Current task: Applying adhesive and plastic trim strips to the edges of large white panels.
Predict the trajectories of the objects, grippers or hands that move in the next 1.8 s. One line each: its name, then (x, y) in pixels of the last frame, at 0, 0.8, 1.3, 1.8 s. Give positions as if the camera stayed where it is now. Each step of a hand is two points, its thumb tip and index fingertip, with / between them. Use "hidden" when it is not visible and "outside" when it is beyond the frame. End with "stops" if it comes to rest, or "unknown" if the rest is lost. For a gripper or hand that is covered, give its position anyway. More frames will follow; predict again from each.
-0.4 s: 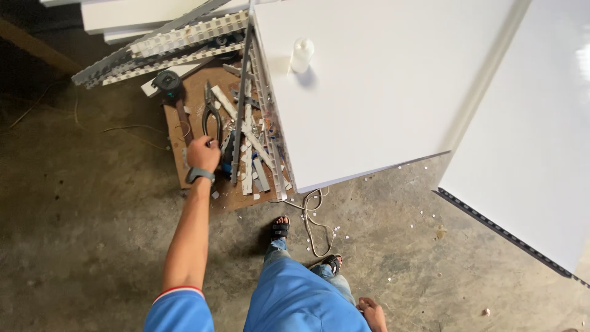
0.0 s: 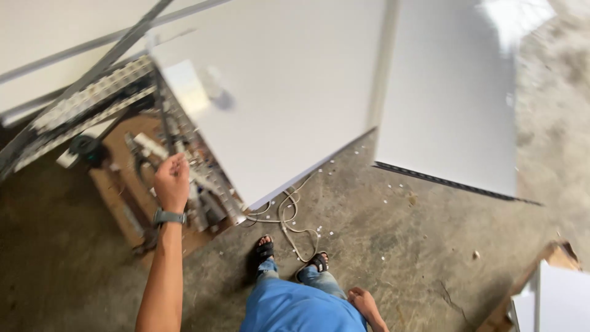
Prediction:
left hand: (183, 163)/(181, 155) (374, 182)/(367, 164) (444, 156)/(443, 143) (477, 130)/(470, 105)
right hand: (350, 291)/(348, 290) (438, 239)/(426, 233) (506, 268)/(492, 263) (532, 204)/(518, 202)

